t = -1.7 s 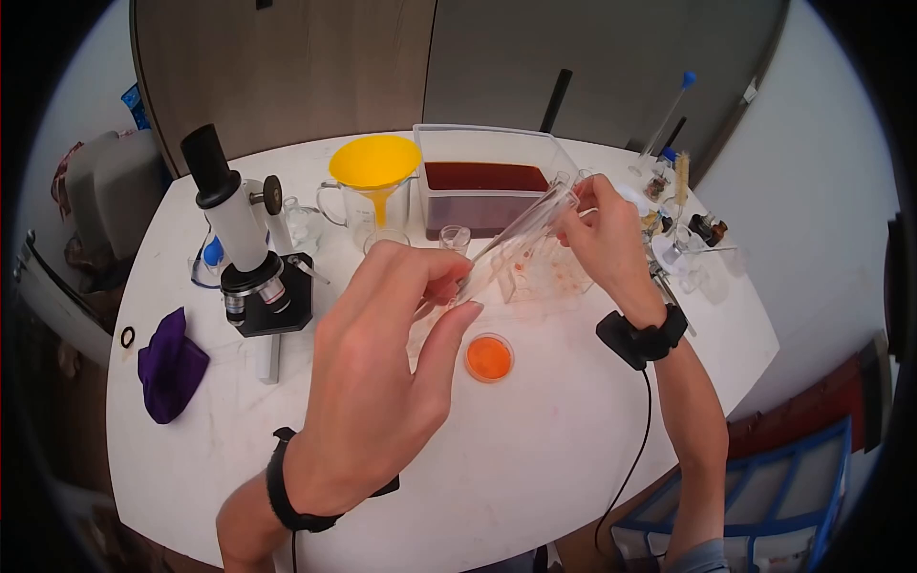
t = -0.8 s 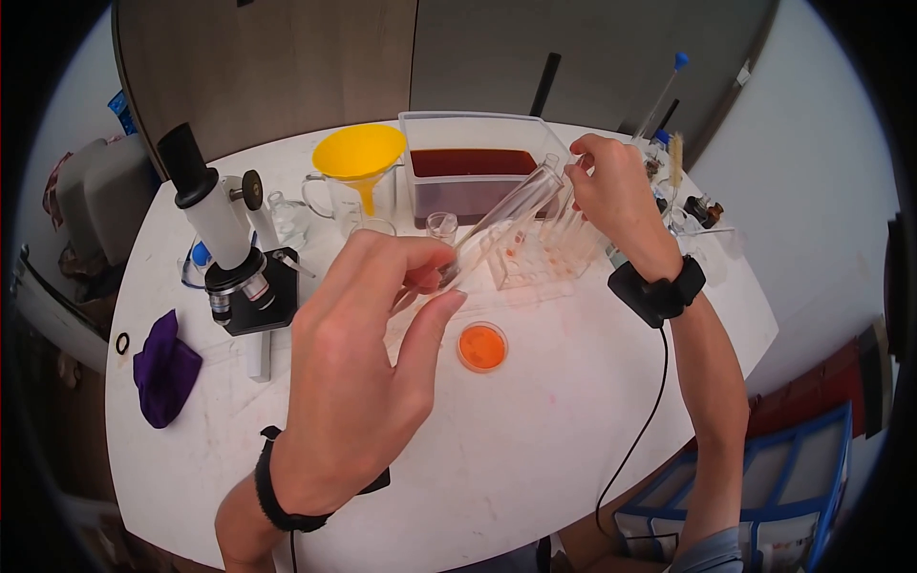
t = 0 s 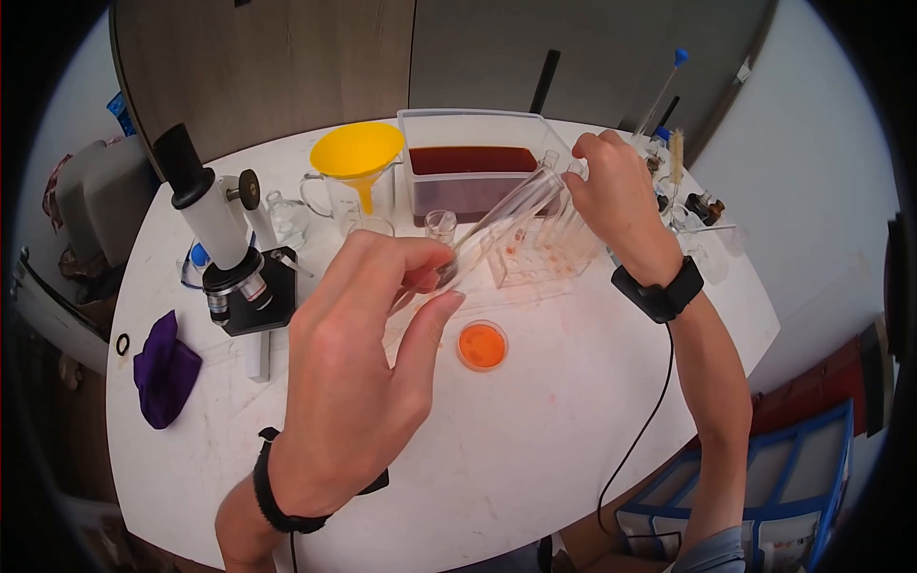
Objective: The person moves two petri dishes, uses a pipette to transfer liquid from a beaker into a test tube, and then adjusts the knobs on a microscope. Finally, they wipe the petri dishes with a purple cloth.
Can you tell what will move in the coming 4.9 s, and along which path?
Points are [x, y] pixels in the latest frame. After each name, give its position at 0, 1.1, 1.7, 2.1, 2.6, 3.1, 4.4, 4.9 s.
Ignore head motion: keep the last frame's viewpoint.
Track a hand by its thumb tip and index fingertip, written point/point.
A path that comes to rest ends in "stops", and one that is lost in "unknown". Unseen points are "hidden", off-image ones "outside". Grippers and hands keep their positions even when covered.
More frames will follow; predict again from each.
clear glass test tube: [503, 223] [567, 213] [564, 216] hidden hidden hidden hidden hidden
glass test tube with orange residue: hidden [535, 198] [535, 198] [535, 197] [552, 173] [534, 207] [593, 271] [587, 291]
left hand: [439, 301]/[440, 260] [455, 314]/[460, 256] [449, 308]/[457, 261] [434, 300]/[441, 253] [442, 303]/[447, 257] [487, 328]/[481, 300] [453, 411]/[454, 402] [457, 417]/[445, 411]
right hand: [574, 166]/[580, 150] [591, 199]/[602, 201] [585, 179]/[589, 176] [534, 169]/[549, 165] [547, 152]/[560, 156] [518, 251]/[511, 219] [590, 289]/[589, 262] [559, 327]/[543, 309]

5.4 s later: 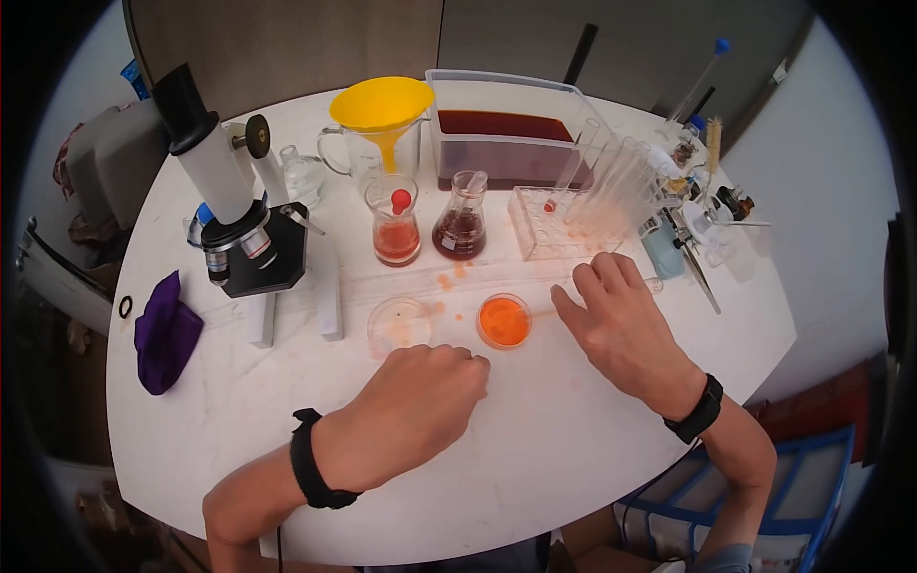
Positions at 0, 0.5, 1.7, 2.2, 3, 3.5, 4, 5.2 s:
glass test tube with orange residue: [616, 285] [631, 311] hidden hidden hidden hidden hidden hidden
small petri dish: [504, 321] [504, 321] [504, 321] [504, 321] [504, 321] [503, 322] [507, 321] [580, 210]
left hand: [473, 398]/[459, 392] [473, 397]/[460, 390] [609, 162]/[595, 154] [603, 172]/[592, 166] [398, 368]/[398, 318] [394, 376]/[391, 317] [389, 379]/[382, 339] [427, 428]/[410, 413]
right hand: [587, 323]/[565, 287] [586, 333]/[563, 292] [598, 290]/[594, 314] [591, 304]/[586, 323] [578, 326]/[577, 320] [501, 347]/[491, 292] [512, 353]/[503, 292] [581, 258]/[574, 182]

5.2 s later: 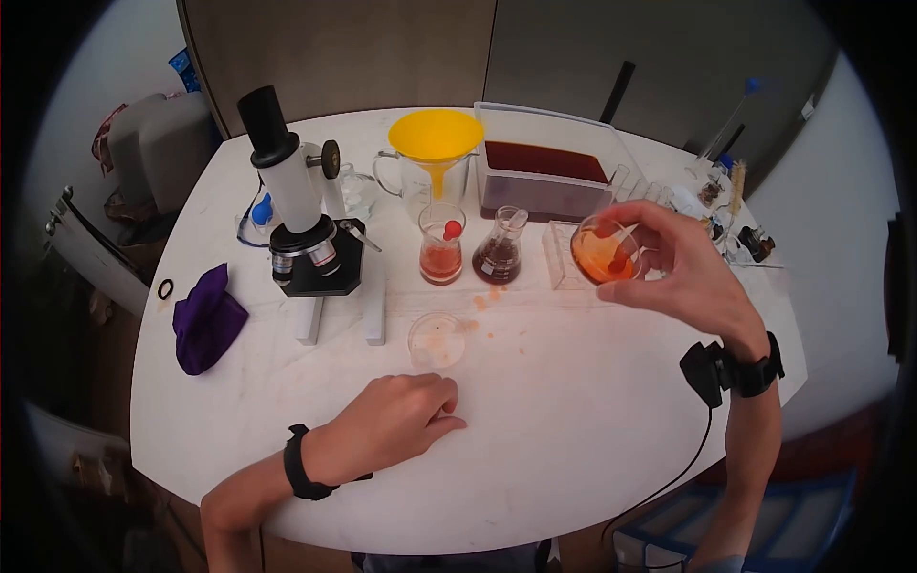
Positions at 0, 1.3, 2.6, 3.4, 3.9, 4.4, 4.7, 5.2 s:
small petri dish: [605, 251] hidden [575, 262] [571, 354] [571, 354] [600, 356] stops
clear stained petri dish: [438, 340] [438, 340] [438, 340] [438, 340] [441, 348] [346, 430] stops
purple cloth: [208, 321] [208, 321] [208, 321] [208, 321] [208, 321] [208, 321] [212, 316] [450, 346]
left hand: [454, 429]/[440, 414] [458, 446]/[442, 428] [437, 460]/[428, 443] [355, 404]/[350, 373] [439, 381]/[466, 302] [340, 463]/[338, 379] [214, 339]/[200, 292] [445, 368]/[459, 327]
right hand: [601, 293]/[602, 226] [557, 113]/[549, 106] [571, 296]/[577, 228] [574, 378]/[573, 327] [574, 380]/[572, 324] [606, 380]/[601, 324] [604, 380]/[600, 322] [603, 383]/[608, 330]

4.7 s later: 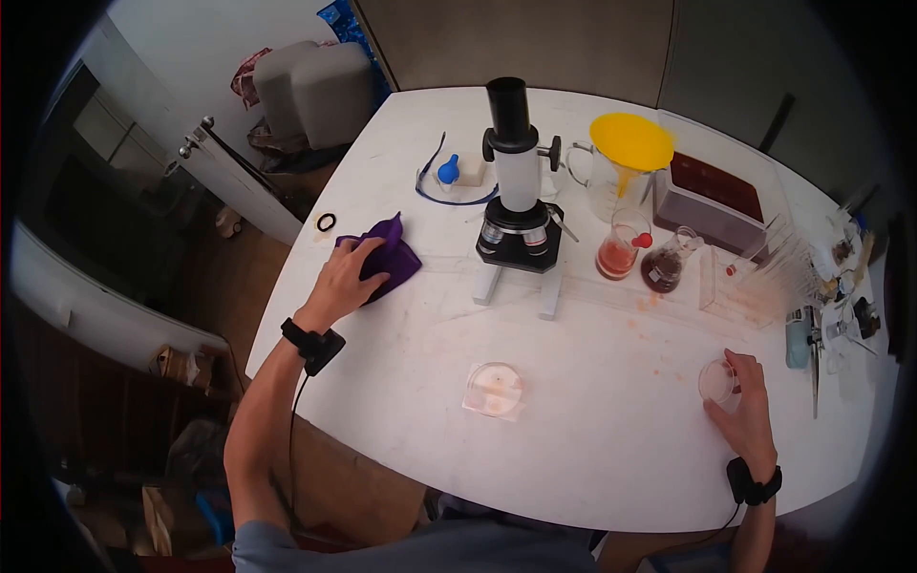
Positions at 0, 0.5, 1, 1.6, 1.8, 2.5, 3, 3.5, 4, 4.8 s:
small petri dish: [719, 381] [720, 384] [718, 398] [697, 421] [651, 417] [683, 392] [711, 391] [690, 432] [699, 394] [645, 387]
purple cloth: [380, 258] [609, 338] [678, 355] [697, 364] [679, 364] [672, 360] [673, 401] [661, 411] [669, 408] [647, 390]
left hand: [380, 280]/[374, 235] [603, 357]/[626, 325] [686, 392]/[709, 361] [652, 445]/[698, 386] [591, 446]/[624, 389] [621, 406]/[668, 347] [697, 401]/[685, 383] [692, 377]/[695, 385] [689, 353]/[682, 368] [619, 409]/[663, 353]
right hand: [713, 405]/[728, 352] [712, 408]/[732, 361] [707, 417]/[729, 378] [685, 449]/[716, 397] [642, 444]/[667, 390] [671, 414]/[695, 371] [689, 414]/[726, 369] [672, 464]/[699, 399] [675, 419]/[713, 369] [625, 412]/[662, 336]

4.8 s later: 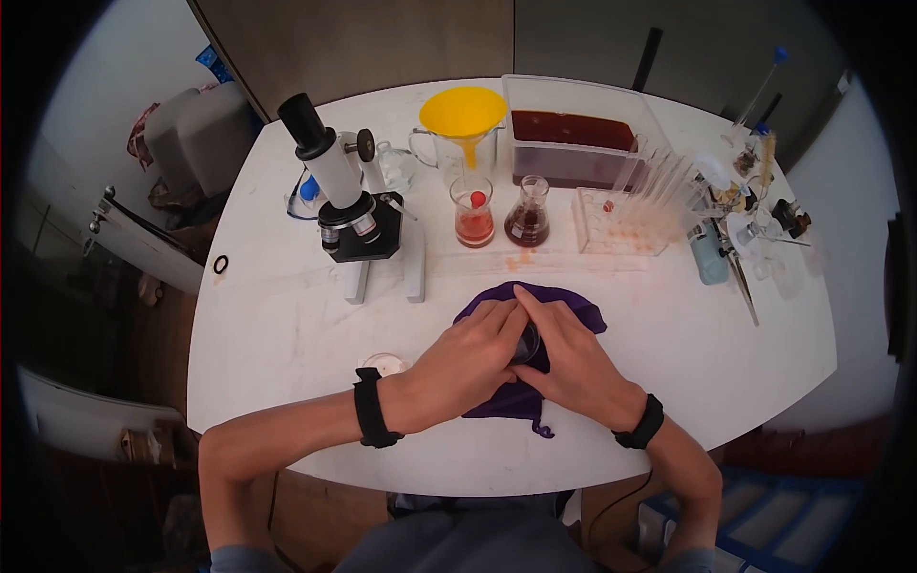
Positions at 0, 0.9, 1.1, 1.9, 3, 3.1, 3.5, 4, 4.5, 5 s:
small petri dish: [524, 341] [455, 303] [431, 327] [431, 328] [378, 323] [368, 324] [510, 298] [476, 303] stops
clear stained petri dish: [384, 372] [384, 372] [384, 372] [384, 372] [384, 372] [384, 372] [385, 374] [387, 376] [388, 378] [402, 376]
purple cloth: [530, 344] [495, 293] [526, 286] [520, 282] [628, 322] [625, 321] [628, 323] [629, 324] [626, 321] [548, 382]
left hand: [507, 369]/[532, 303] [453, 340]/[461, 272] [431, 364]/[437, 296] [431, 366]/[441, 296] [379, 357]/[385, 293] [371, 358]/[374, 295] [503, 329]/[513, 278] [473, 334]/[480, 280] [377, 423]/[388, 347] [393, 408]/[412, 332]
right hand: [517, 371]/[522, 286] [522, 315]/[499, 258] [563, 311]/[549, 257] [546, 311]/[549, 265] [645, 351]/[646, 298] [641, 350]/[642, 295] [643, 354]/[650, 299] [639, 358]/[648, 302] [643, 352]/[643, 295] [581, 418]/[562, 355]

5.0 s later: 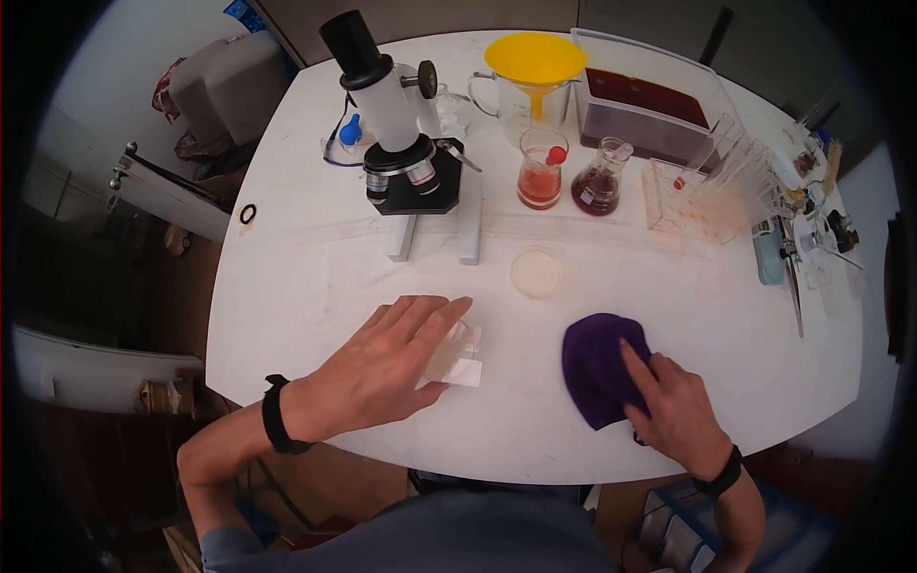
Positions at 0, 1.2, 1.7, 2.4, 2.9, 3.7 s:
clear stained petri dish: [450, 351] [621, 286] [613, 284] stops
purple cloth: [605, 368] [671, 380] [638, 397] [314, 282] [302, 282] [302, 282]
left hand: [436, 386]/[467, 302] [602, 311]/[647, 254] [583, 394]/[626, 310] [265, 283]/[300, 240] [486, 348]/[522, 327] [566, 333]/[581, 294]
right hand: [631, 411]/[625, 342] [691, 420]/[702, 360] [659, 441]/[666, 381] [603, 410]/[602, 383] [655, 292]/[657, 271] [649, 305]/[651, 289]

